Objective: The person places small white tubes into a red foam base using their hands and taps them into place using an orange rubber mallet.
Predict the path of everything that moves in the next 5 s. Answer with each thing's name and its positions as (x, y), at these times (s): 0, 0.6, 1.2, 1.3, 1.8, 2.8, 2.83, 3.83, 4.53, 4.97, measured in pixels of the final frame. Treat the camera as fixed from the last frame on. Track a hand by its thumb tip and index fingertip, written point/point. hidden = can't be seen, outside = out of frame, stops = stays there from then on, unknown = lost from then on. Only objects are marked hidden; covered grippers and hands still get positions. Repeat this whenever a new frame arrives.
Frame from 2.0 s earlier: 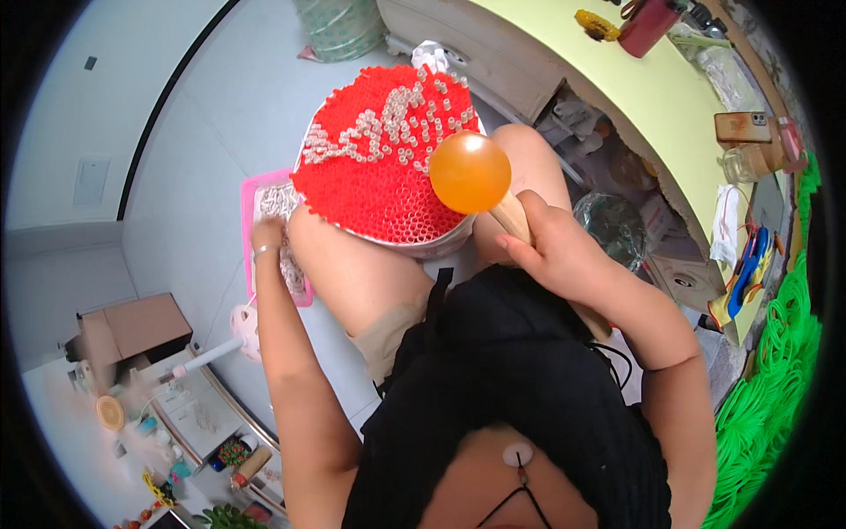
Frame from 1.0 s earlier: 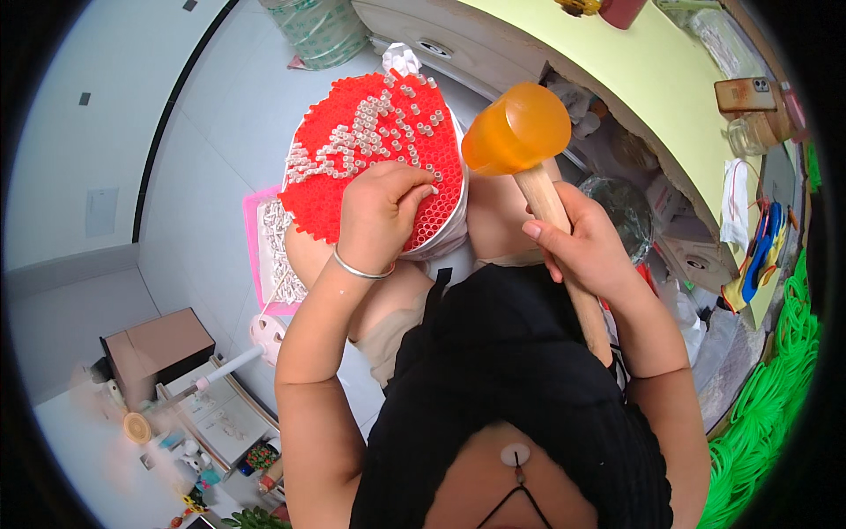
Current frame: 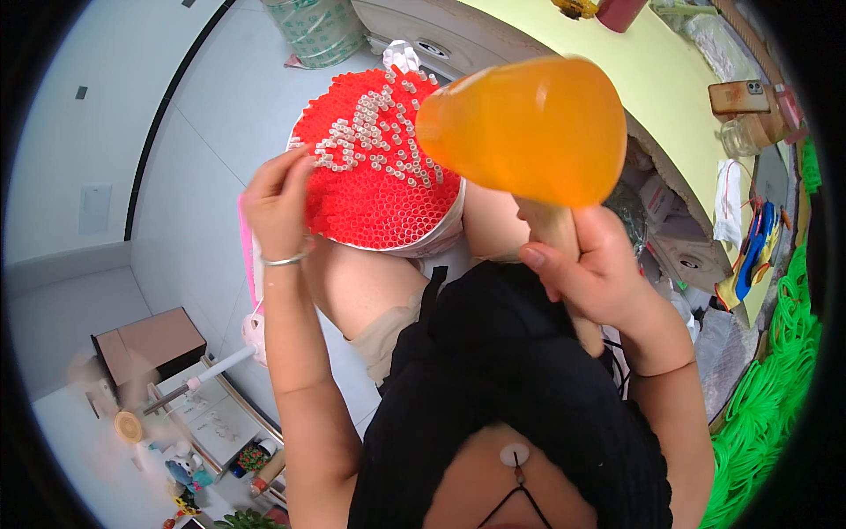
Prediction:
orange rubber mallet with wooden handle: (529, 148) (488, 158) (512, 150) (515, 151) (488, 162) (511, 144) (512, 145) (511, 147) (506, 155) (494, 162)
small white tube: hidden hidden hidden hidden hidden (299, 212) (323, 206) (413, 184) (417, 185) (429, 173)
left hand: (309, 164)/(307, 153) (296, 266)/(296, 269) (411, 187)/(412, 180) (423, 182)/(423, 176) (388, 177)/(389, 162) (286, 215)/(287, 206) (305, 205)/(305, 192) (401, 177)/(398, 164) (409, 183)/(406, 173) (421, 182)/(420, 169)
right hand: (515, 244)/(525, 219) (501, 236)/(515, 225) (519, 231)/(519, 219) (522, 232)/(521, 219) (506, 253)/(508, 230) (516, 224)/(517, 217) (516, 222)/(517, 216) (515, 230)/(517, 220) (512, 234)/(518, 227) (503, 243)/(505, 233)

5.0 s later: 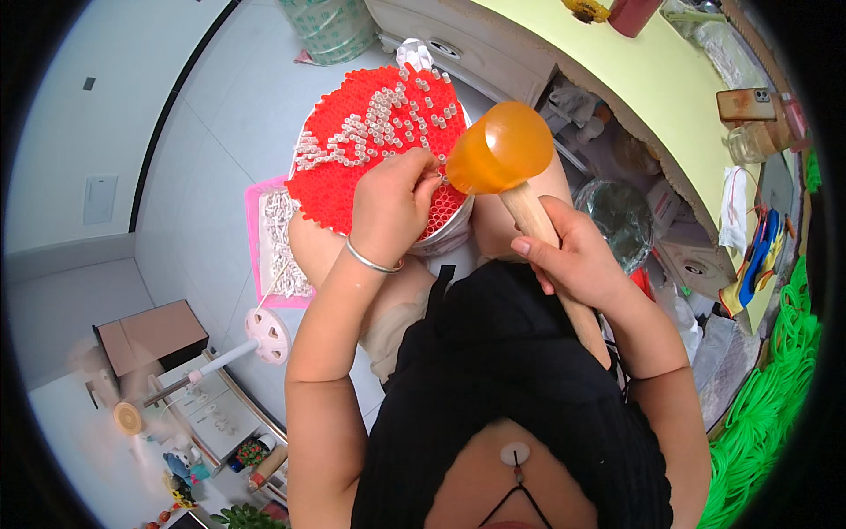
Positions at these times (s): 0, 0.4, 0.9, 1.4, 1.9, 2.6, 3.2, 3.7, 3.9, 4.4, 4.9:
orange rubber mallet with wooden handle: (506, 161) (509, 167) (521, 147) (511, 147) (517, 154) (507, 154) (490, 148) (490, 144) (460, 177) (446, 166) (547, 134)
left hand: (433, 179)/(433, 167) (346, 172)/(351, 165) (310, 257)/(310, 260) (364, 195)/(368, 183) (412, 192)/(417, 188) (426, 195)/(429, 193) (407, 191)/(421, 159) (304, 255)/(303, 256) (314, 257)/(315, 260) (277, 242)/(278, 242) (433, 192)/(431, 183)
right hand: (513, 241)/(515, 232) (504, 249)/(512, 221) (526, 237)/(537, 227) (518, 225)/(524, 217) (524, 230)/(528, 224) (512, 234)/(519, 223) (502, 235)/(510, 222) (494, 243)/(505, 206) (485, 234)/(493, 202) (470, 239)/(485, 232) (543, 208)/(546, 204)

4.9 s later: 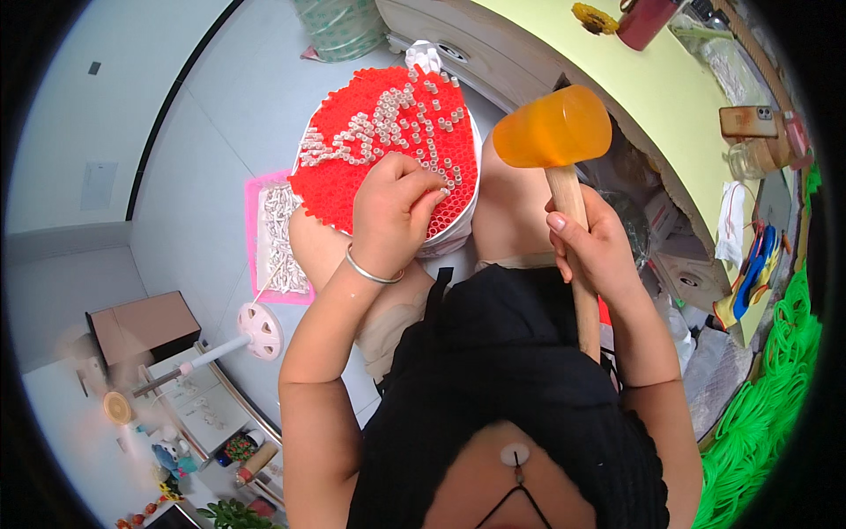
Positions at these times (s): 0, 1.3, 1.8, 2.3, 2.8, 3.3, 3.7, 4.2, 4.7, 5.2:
orange rubber mallet with wooden handle: (555, 143) (510, 174) (527, 166) (516, 172) (518, 172) (511, 178) (488, 203) (545, 139) (494, 167) (482, 169)
small white tube: hidden hidden hidden hidden hidden hidden hidden hidden (376, 188) (393, 175)
left hand: (439, 193)/(438, 184) (305, 256)/(305, 260) (278, 253)/(277, 250) (424, 196)/(423, 188) (427, 192)/(425, 185) (435, 196)/(435, 185) (277, 193)/(277, 196) (302, 255)/(301, 258) (367, 194)/(360, 194) (389, 182)/(385, 178)
right hand: (548, 215)/(550, 211) (509, 254)/(523, 242) (524, 238)/(531, 234) (517, 244)/(516, 230) (517, 245)/(517, 231) (514, 249)/(519, 238) (489, 270)/(502, 233) (541, 221)/(542, 208) (501, 245)/(507, 234) (493, 250)/(496, 239)

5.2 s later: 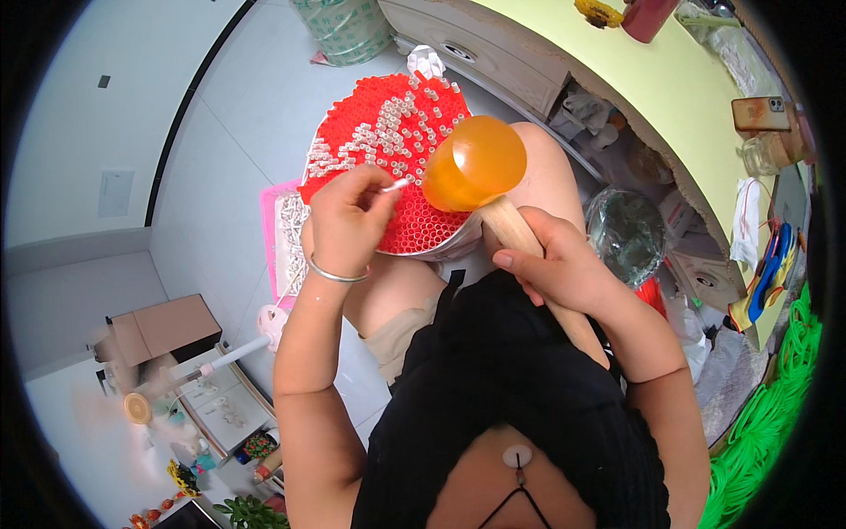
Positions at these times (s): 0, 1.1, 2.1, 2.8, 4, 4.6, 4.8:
orange rubber mallet with wooden handle: (481, 177) (456, 151) (460, 154) (459, 164) (477, 170) (461, 192) (471, 183)
small white tube: hidden hidden hidden hidden (389, 214) (408, 201) (410, 205)
left hand: (393, 192)/(388, 188) (305, 182)/(305, 178) (363, 210)/(360, 199) (405, 204)/(402, 186) (378, 211)/(380, 202) (405, 208)/(404, 194) (362, 215)/(361, 198)
right hand: (494, 259)/(498, 247) (471, 257)/(474, 229) (468, 238)/(477, 213) (472, 250)/(480, 232) (485, 252)/(493, 234) (476, 269)/(484, 247) (462, 273)/(471, 233)

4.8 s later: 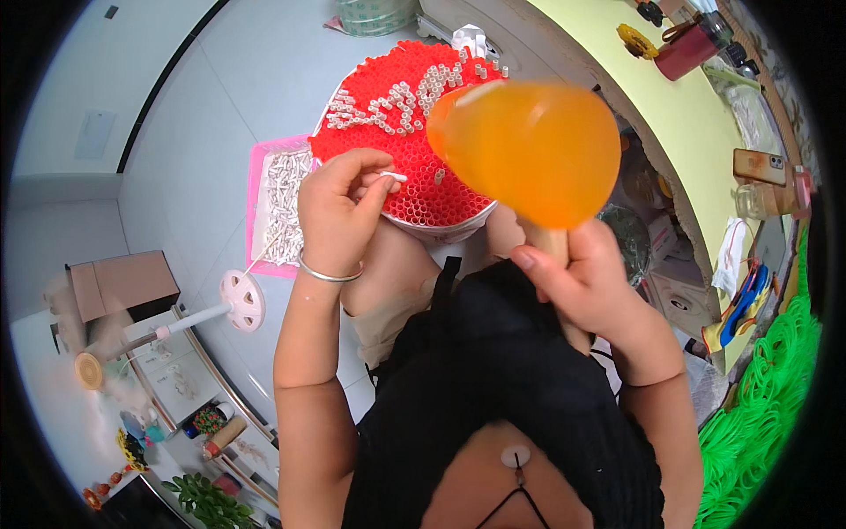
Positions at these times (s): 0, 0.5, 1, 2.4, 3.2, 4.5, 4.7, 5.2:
orange rubber mallet with wooden handle: (529, 161) (539, 148) (524, 161) (515, 173) (549, 193) (526, 175) (521, 179) (444, 184)
left hand: (384, 177)/(387, 159) (438, 189)/(447, 174) (439, 189)/(447, 179) (423, 197)/(419, 190) (324, 171)/(317, 161) (418, 181)/(418, 172) (423, 185)/(426, 177) (285, 209)/(284, 211)
right hand: (506, 249)/(516, 211) (534, 232)/(536, 219) (521, 242)/(522, 225) (515, 246)/(518, 234) (530, 284)/(529, 242) (524, 252)/(523, 230) (520, 255)/(521, 235) (476, 249)/(497, 224)

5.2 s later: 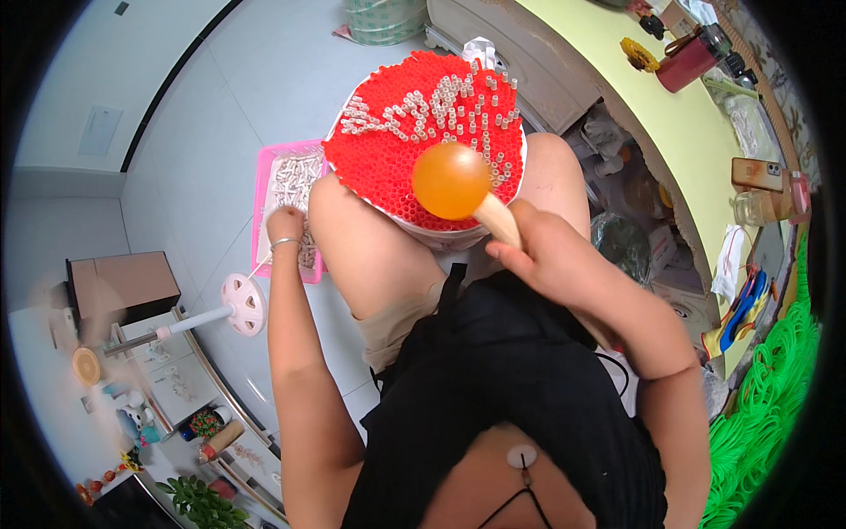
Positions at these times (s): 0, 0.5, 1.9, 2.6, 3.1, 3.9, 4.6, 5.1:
orange rubber mallet with wooden handle: (460, 189) (502, 172) (516, 182) (533, 166) (513, 178) (510, 183) (494, 201) (538, 165)
small white tube: hidden hidden hidden hidden (417, 187) (438, 190) hidden hidden
left hand: (296, 211)/(295, 213) (287, 230)/(288, 230) (440, 201)/(452, 187) (313, 235)/(313, 236) (417, 192)/(415, 182) (439, 192)/(437, 187) (306, 173)/(304, 170) (305, 237)/(303, 239)
right hand: (489, 251)/(509, 228) (506, 249)/(514, 225) (519, 252)/(522, 237) (527, 237)/(535, 226) (517, 248)/(519, 234) (512, 254)/(515, 236) (498, 267)/(507, 224) (534, 238)/(540, 230)

